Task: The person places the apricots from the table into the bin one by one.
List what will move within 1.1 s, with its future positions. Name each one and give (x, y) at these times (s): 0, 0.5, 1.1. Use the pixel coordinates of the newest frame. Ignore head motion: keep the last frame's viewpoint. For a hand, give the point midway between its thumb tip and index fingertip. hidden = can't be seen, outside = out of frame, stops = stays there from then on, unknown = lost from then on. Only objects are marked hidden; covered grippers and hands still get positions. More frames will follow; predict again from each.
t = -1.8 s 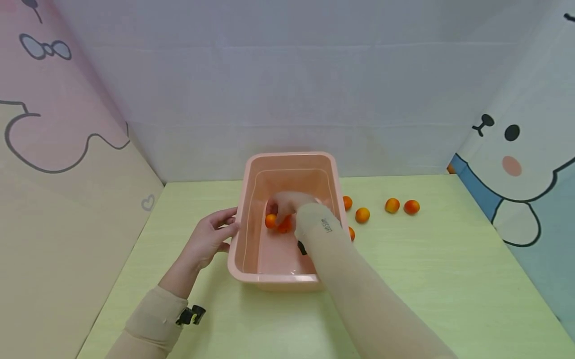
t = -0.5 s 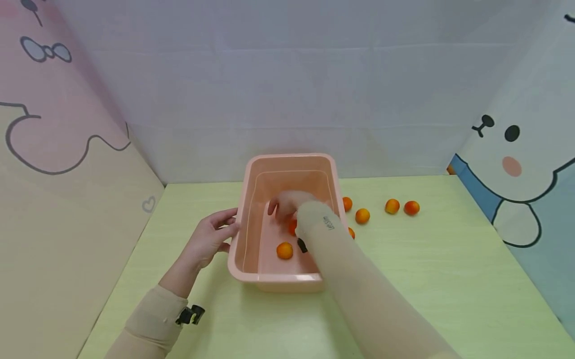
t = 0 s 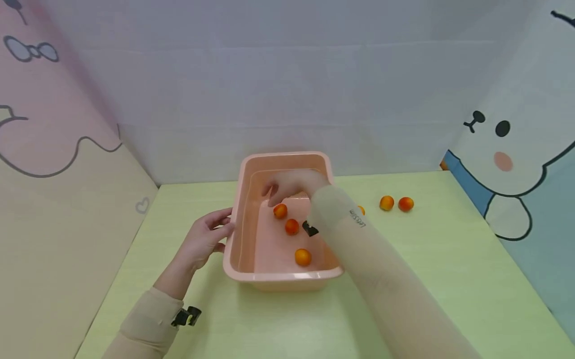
right hand: (266, 201) (278, 189) (322, 188)

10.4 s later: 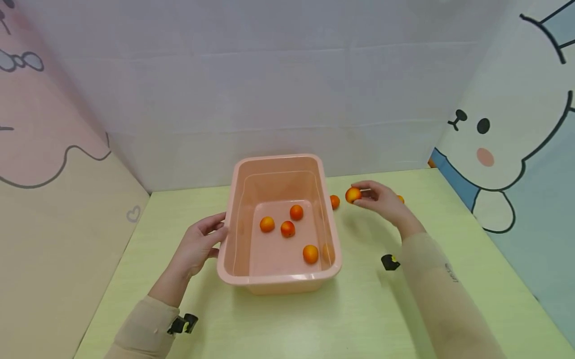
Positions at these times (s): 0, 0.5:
yellow-red apricot: (353, 195) (327, 134)
right hand: (352, 194) (325, 134)

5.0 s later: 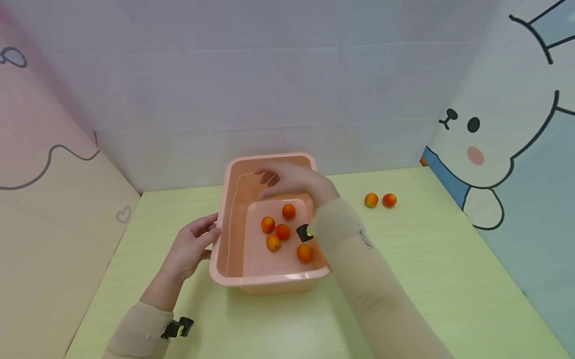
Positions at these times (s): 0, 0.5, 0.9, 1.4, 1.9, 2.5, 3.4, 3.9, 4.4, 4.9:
orange-red apricot: (328, 200) (328, 200) (328, 200) (328, 200) (328, 200) (328, 199) (333, 155) (289, 136) (256, 152) (246, 182)
right hand: (256, 186) (290, 166) (330, 172) (334, 192) (330, 196) (326, 199) (333, 155) (289, 137) (255, 152) (246, 183)

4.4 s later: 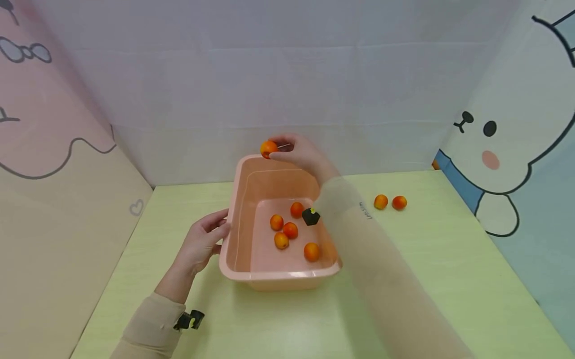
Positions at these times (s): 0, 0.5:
orange-red apricot: (269, 150) (257, 180)
right hand: (266, 150) (256, 181)

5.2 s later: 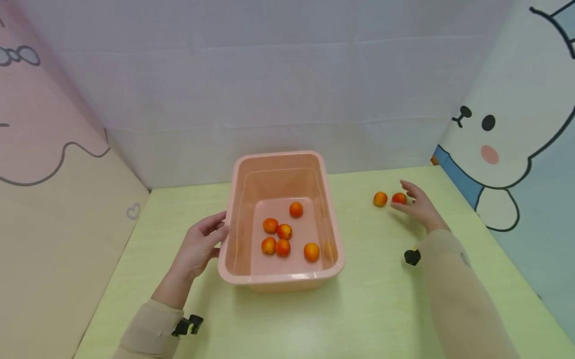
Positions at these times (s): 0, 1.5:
reddish apricot: (399, 198) (396, 157)
right hand: (394, 191) (395, 156)

